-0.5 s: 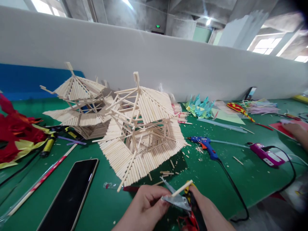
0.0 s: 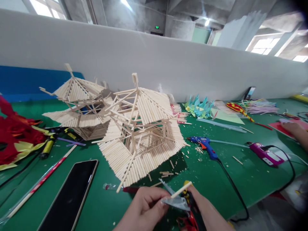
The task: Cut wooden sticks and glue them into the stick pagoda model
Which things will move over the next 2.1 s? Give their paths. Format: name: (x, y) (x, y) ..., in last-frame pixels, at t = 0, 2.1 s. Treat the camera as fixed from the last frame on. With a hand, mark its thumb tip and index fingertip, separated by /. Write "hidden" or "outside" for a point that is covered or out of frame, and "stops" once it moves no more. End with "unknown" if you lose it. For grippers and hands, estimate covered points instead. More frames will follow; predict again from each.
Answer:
yellow and red handled scissors: (187, 203) (199, 172)
short wooden stick: (180, 190) (172, 220)
left hand: (174, 202)/(175, 217) (168, 215)/(161, 224)
right hand: (183, 198)/(179, 196) (174, 223)/outside

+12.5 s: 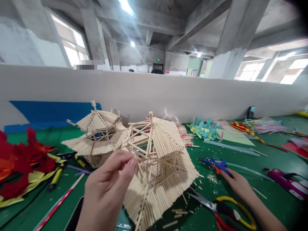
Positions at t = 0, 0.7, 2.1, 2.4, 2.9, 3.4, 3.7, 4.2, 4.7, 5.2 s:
short wooden stick: hidden (153, 151) (150, 144) (150, 143) (150, 144) (150, 142) stops
right hand: (220, 169)/(222, 171) (159, 173)/(157, 134) (158, 160)/(153, 129) (158, 160)/(152, 131) (159, 161)/(154, 131) (159, 162)/(155, 132) (159, 161)/(154, 132) (158, 159)/(152, 128) stops

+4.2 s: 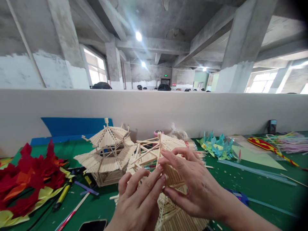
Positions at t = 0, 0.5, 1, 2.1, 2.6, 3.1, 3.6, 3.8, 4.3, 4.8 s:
left hand: (154, 190)/(165, 179) (154, 190)/(165, 178) (155, 191)/(166, 179) (158, 194)/(167, 179) (157, 193)/(166, 180) (156, 191)/(166, 180) (156, 195)/(166, 181) (157, 194)/(167, 178) (140, 200)/(152, 182) outside
right hand: (169, 188)/(162, 152) (169, 189)/(162, 152) (169, 189)/(161, 152) (169, 189)/(161, 151) (169, 191)/(161, 152) (169, 190)/(163, 150) (170, 191)/(168, 151) (170, 188)/(168, 149) (190, 195)/(193, 159) outside

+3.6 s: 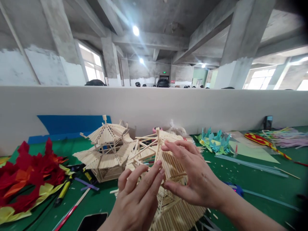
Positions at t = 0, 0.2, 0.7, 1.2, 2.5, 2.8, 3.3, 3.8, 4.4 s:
short wooden stick: hidden hidden hidden outside (177, 229) (164, 200) (154, 171) (155, 169) (155, 167)
left hand: (154, 188)/(164, 175) (155, 188)/(165, 172) (139, 193)/(150, 175) outside outside (166, 213)/(162, 219) (155, 195)/(156, 188) (146, 193)/(158, 179) (148, 188)/(161, 176)
right hand: (168, 184)/(166, 146) (168, 182)/(166, 144) (187, 188)/(189, 154) outside/(244, 230) outside/(177, 204) outside/(160, 183) (162, 197)/(157, 162) (163, 187)/(154, 162) (163, 184)/(156, 157)

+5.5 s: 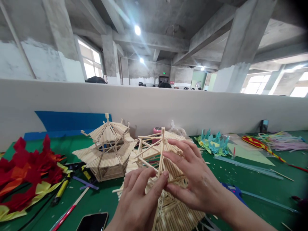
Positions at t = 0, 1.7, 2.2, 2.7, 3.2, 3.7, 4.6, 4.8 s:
right hand: (168, 183)/(163, 156) (170, 188)/(164, 164) (170, 187)/(164, 164) (171, 185)/(164, 163) (174, 185)/(165, 165) (182, 174)/(167, 160) (182, 169)/(167, 159) (182, 169)/(167, 160)

